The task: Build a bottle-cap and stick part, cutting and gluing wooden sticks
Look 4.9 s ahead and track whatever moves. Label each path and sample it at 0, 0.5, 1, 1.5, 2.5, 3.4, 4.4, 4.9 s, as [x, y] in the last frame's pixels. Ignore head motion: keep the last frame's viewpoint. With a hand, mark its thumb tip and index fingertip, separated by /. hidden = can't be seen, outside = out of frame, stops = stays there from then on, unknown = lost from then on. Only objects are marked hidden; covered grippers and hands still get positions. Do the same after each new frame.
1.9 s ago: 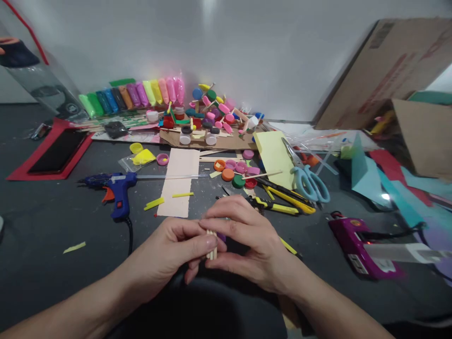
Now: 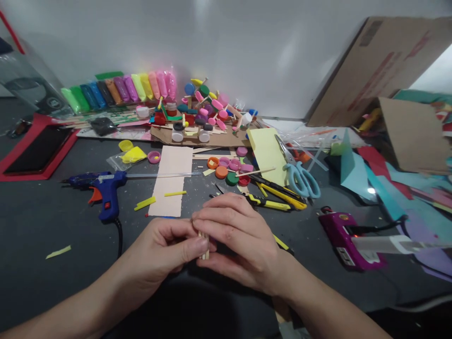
stick axle with blue and purple caps: [212, 237] [212, 237] [212, 237] [212, 237] [212, 237] [189, 224] [191, 212] [191, 212]
short wooden stick: [201, 246] [208, 238] [204, 236] [205, 235] [198, 239] [160, 185] [200, 228] [198, 223]
short wooden stick: [204, 246] [212, 238] [208, 235] [209, 233] [201, 237] [162, 185] [202, 227] [201, 221]
short wooden stick: [208, 246] [216, 239] [211, 237] [212, 234] [205, 238] [165, 185] [205, 226] [204, 220]
left hand: [215, 239]/[205, 260] [206, 220]/[194, 248] [211, 231]/[197, 265] [211, 229]/[198, 261] [206, 225]/[207, 240] [164, 181]/[170, 184] [208, 218]/[210, 230] [206, 218]/[214, 224]
right hand: [197, 263]/[191, 230] [200, 256]/[198, 226] [198, 250]/[196, 223] [199, 246]/[196, 222] [201, 261]/[196, 214] [211, 230]/[211, 220] [211, 224]/[215, 233] [204, 226]/[204, 235]

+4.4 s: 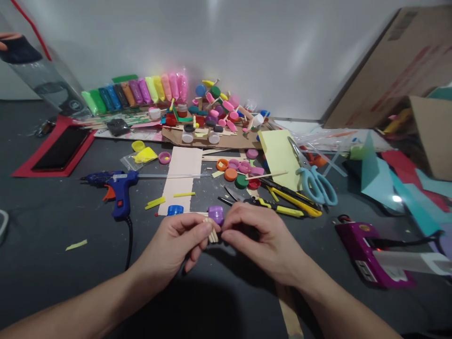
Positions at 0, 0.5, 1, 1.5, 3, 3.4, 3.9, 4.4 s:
blue hot glue gun: [117, 186] [117, 186] [117, 186] [117, 186] [117, 186] [118, 184] [120, 182] [196, 167]
short wooden stick: [210, 232] [208, 226] hidden hidden [216, 241] [36, 199] outside [16, 232]
short wooden stick: [213, 232] [211, 225] [221, 226] [217, 242] hidden hidden hidden [182, 285]
short wooden stick: [215, 231] [214, 224] [217, 228] [215, 246] hidden [189, 283] stops
left hand: [218, 222]/[219, 234] [215, 222]/[223, 229] [204, 212]/[205, 202] [209, 234]/[205, 229] [215, 250]/[221, 221] [69, 201]/[2, 168] [24, 216]/outside [60, 230]/outside
right hand: [221, 229]/[224, 238] [214, 230]/[214, 239] [227, 233]/[229, 241] [231, 248]/[231, 256] [226, 207]/[220, 190] [108, 204]/[134, 195] [104, 200]/[122, 193] [172, 206]/[188, 194]

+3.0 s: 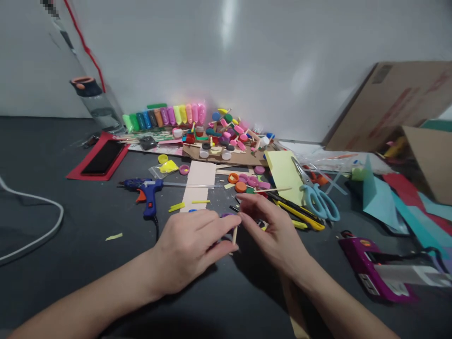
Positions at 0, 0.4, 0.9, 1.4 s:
blue hot glue gun: [147, 190] [149, 189] [148, 188] [220, 179]
short wooden stick: [235, 234] [124, 193] [94, 198] [113, 212]
left hand: [234, 241]/[239, 219] [135, 197]/[120, 172] [109, 204]/[73, 184] [131, 215]/[107, 193]
right hand: [240, 212]/[235, 198] [147, 203]/[163, 199] [140, 201]/[152, 197] [208, 204]/[216, 197]

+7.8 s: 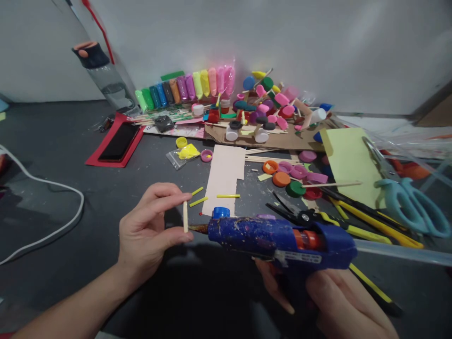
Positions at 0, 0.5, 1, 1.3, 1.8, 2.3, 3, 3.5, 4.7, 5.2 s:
blue hot glue gun: [286, 247] [286, 247] [285, 246] [293, 234] [244, 186] [189, 181] [191, 186] stops
short wooden stick: [186, 217] [186, 216] [186, 216] [186, 209] [159, 207] [168, 217] [226, 264] [244, 255] [252, 261] [252, 261]
left hand: [199, 227]/[191, 196] [200, 226]/[192, 197] [200, 226]/[191, 198] [196, 218]/[189, 192] [173, 214]/[158, 187] [178, 223]/[166, 199] [222, 265]/[235, 243] [242, 261]/[248, 238] [258, 272]/[258, 247] [256, 269]/[260, 250]
right hand: [304, 264]/[270, 284] [301, 265]/[266, 278] [301, 261]/[267, 278] [315, 248]/[271, 264] [242, 181]/[238, 217] [175, 182]/[190, 192] [264, 264]/[268, 273] [263, 264]/[265, 274] [257, 257]/[264, 264] [256, 254]/[262, 263]

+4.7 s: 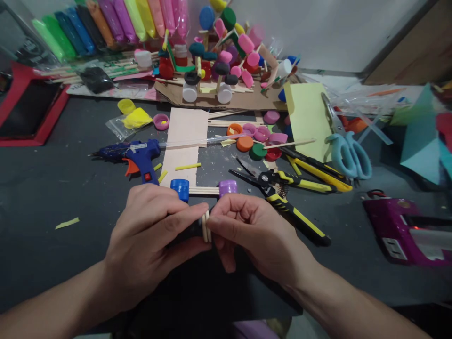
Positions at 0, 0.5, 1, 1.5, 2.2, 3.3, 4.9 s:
blue hot glue gun: [137, 155] [137, 155] [137, 155] [137, 155] [137, 155] [137, 155] [250, 173]
short wooden stick: [204, 228] [204, 228] [202, 226] [203, 228] [200, 223] [83, 164] [90, 188]
short wooden stick: [208, 227] [207, 227] [206, 225] [207, 227] [203, 223] [80, 160] [76, 185]
left hand: [210, 237]/[210, 213] [209, 235]/[212, 215] [208, 235]/[206, 212] [206, 235]/[207, 217] [201, 226]/[204, 207] [110, 174]/[56, 122] [125, 194]/[74, 147]
right hand: [203, 224]/[216, 229] [202, 221]/[215, 228] [205, 217]/[215, 226] [199, 222]/[212, 227] [230, 201]/[233, 211] [175, 189]/[186, 189] [275, 181]/[230, 217]

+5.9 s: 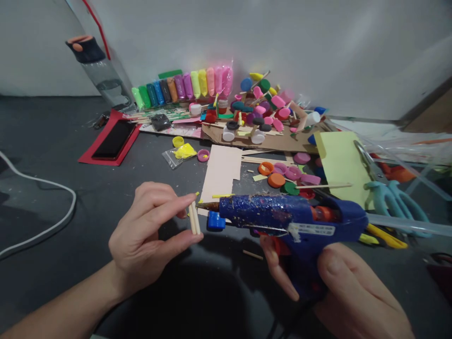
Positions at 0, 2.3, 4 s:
blue hot glue gun: [297, 225] [288, 229] [286, 228]
short wooden stick: [192, 218] [186, 212] [179, 209]
short wooden stick: [196, 218] [190, 211] [184, 208]
left hand: [199, 225]/[201, 196] [198, 220]/[194, 190] [194, 221]/[185, 189]
right hand: [315, 244]/[282, 264] [306, 247]/[288, 271] [306, 239]/[286, 269]

